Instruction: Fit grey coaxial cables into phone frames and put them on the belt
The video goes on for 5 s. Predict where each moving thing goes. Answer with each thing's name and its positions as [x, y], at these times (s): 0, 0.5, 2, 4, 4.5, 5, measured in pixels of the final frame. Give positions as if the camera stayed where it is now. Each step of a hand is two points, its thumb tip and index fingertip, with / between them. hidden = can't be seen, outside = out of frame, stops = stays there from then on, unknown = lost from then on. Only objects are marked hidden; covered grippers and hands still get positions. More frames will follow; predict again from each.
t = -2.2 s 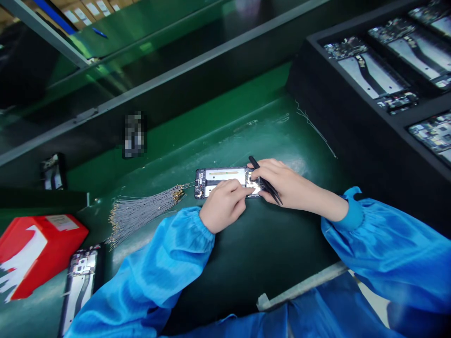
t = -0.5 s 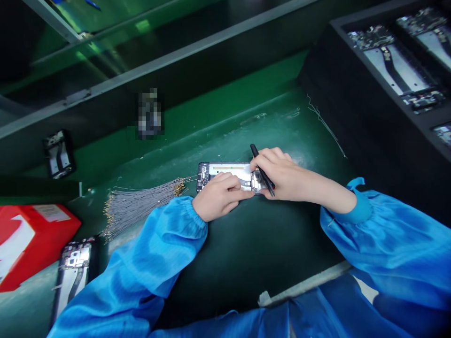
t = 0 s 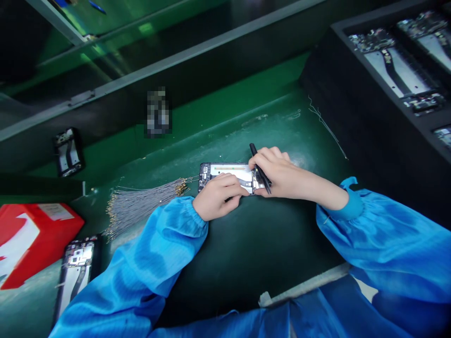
black tweezers: [261, 169] [254, 171] [256, 172] hidden hidden [255, 199]
open phone frame: [231, 178] [230, 179] [230, 181] [278, 38] stops
open phone frame: [158, 112] [158, 112] [158, 112] [231, 144] [252, 148] [269, 182]
left hand: [239, 193]/[249, 197] [240, 194]/[249, 197] [236, 190]/[242, 194] [237, 182]/[243, 169] [256, 180]/[263, 170] [189, 178]/[195, 177]

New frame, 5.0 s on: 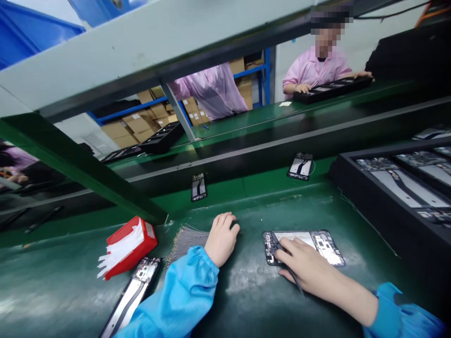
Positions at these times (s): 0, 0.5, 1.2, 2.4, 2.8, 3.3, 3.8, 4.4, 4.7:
black tweezers: [292, 272] [293, 241] [290, 242] [284, 252] [344, 244] [334, 270] [332, 268] [332, 268] [333, 273]
open phone frame: [303, 248] [298, 243] [294, 238] [293, 239] [294, 241] [278, 236] stops
grey coaxial cable: hidden hidden hidden hidden [299, 232] [242, 239] hidden hidden hidden
left hand: [234, 231]/[239, 231] [257, 239]/[258, 243] [261, 250]/[260, 254] [261, 251]/[259, 254] [270, 272]/[271, 273] [283, 270]/[277, 274] [292, 268]/[288, 271] stops
right hand: [284, 265]/[281, 263] [278, 241]/[271, 238] [278, 245]/[274, 245] [277, 252]/[272, 254] [333, 242]/[333, 245] [315, 271]/[311, 268] [312, 270]/[309, 268] [312, 270]/[309, 270] [312, 273]/[310, 274]

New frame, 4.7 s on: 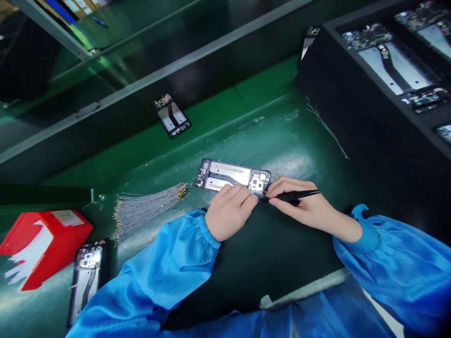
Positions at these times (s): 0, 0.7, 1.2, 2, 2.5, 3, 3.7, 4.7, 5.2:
black tweezers: [292, 195] [286, 178] [271, 181] [264, 176] [264, 174] [264, 174] [259, 173] [251, 177] [250, 178]
open phone frame: [233, 178] [236, 199] [237, 196] [233, 198] [219, 198] stops
left hand: [254, 201]/[252, 203] [260, 199]/[257, 202] [258, 197]/[261, 197] [252, 207]/[261, 204] [243, 201]/[256, 200] [243, 202]/[254, 201] [239, 200]/[249, 201] [239, 197]/[244, 200] [239, 196]/[244, 200]
right hand: [272, 201]/[271, 203] [273, 185]/[265, 179] [269, 193]/[258, 185] [268, 192]/[255, 180] [267, 192]/[256, 179] [264, 193]/[255, 179] [256, 193]/[251, 177] [252, 195]/[246, 182] [252, 194]/[246, 183]

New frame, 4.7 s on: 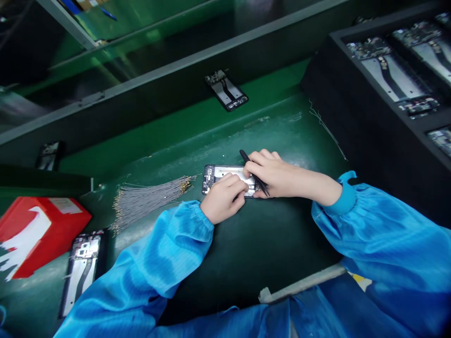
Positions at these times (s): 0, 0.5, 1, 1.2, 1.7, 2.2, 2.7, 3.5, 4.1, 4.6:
black tweezers: [254, 174] [253, 174] [252, 172] [254, 132] [259, 140] [263, 148] [246, 191] [251, 177] [251, 176] [251, 184]
open phone frame: [235, 181] [235, 183] [238, 187] [248, 183] [202, 84] stops
open phone frame: [226, 90] [226, 90] [226, 90] [226, 90] [240, 80] [262, 115] [262, 177] [256, 172] stops
left hand: [242, 192]/[247, 195] [242, 191]/[247, 195] [244, 202]/[248, 204] [257, 220]/[262, 207] [236, 161]/[230, 142] [194, 179]/[193, 174] [220, 181]/[222, 182] [226, 189]/[225, 193] stops
right hand: [254, 191]/[249, 178] [255, 190]/[249, 179] [253, 188]/[248, 174] [245, 147]/[247, 135] [242, 101]/[247, 88] [253, 154]/[258, 144] [240, 193]/[238, 195] [239, 184]/[235, 183] [240, 183]/[238, 182] [241, 188]/[236, 189]

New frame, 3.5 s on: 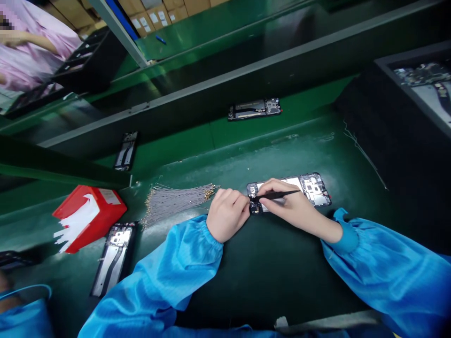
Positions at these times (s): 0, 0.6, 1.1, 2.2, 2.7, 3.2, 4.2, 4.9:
black tweezers: [276, 194] [276, 193] [277, 202] [333, 208] [316, 214] [322, 211] [318, 227] [297, 197]
open phone frame: [289, 193] [287, 193] [286, 194] [265, 195] [267, 194] [265, 193] [268, 193] [271, 201]
left hand: [248, 202]/[247, 205] [248, 202]/[246, 206] [248, 202]/[246, 206] [260, 217]/[256, 220] [265, 217]/[261, 221] [272, 214]/[269, 215] [274, 215]/[271, 217] [279, 208]/[278, 208]
right hand: [263, 199]/[260, 197] [264, 199]/[262, 197] [265, 204]/[260, 204] [306, 208]/[301, 206] [299, 217]/[296, 215] [300, 216]/[298, 213] [298, 226]/[293, 225] [291, 205]/[283, 193]

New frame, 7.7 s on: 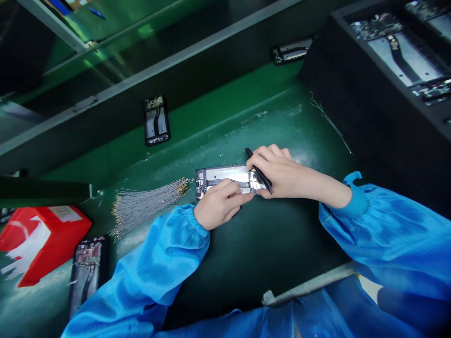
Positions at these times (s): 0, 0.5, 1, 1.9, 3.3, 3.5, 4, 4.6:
black tweezers: [259, 172] [254, 170] [253, 173] [253, 174] [261, 157] [266, 144] [260, 148] [231, 191]
open phone frame: [230, 181] [227, 183] [225, 184] [226, 183] [236, 183] [207, 140] [163, 109] [163, 109]
open phone frame: [156, 120] [156, 120] [156, 120] [156, 120] [156, 120] [156, 120] [198, 87] [261, 170]
left hand: [242, 200]/[253, 197] [242, 198]/[250, 200] [241, 198]/[249, 200] [240, 193]/[246, 195] [237, 198]/[242, 167] [206, 157]/[200, 129] [214, 112]/[203, 96] [202, 191]/[203, 180]
right hand: [259, 188]/[251, 172] [254, 187]/[247, 170] [251, 189]/[244, 174] [251, 189]/[246, 176] [251, 162]/[253, 155] [253, 149]/[256, 143] [248, 152]/[250, 147] [235, 201]/[232, 197]

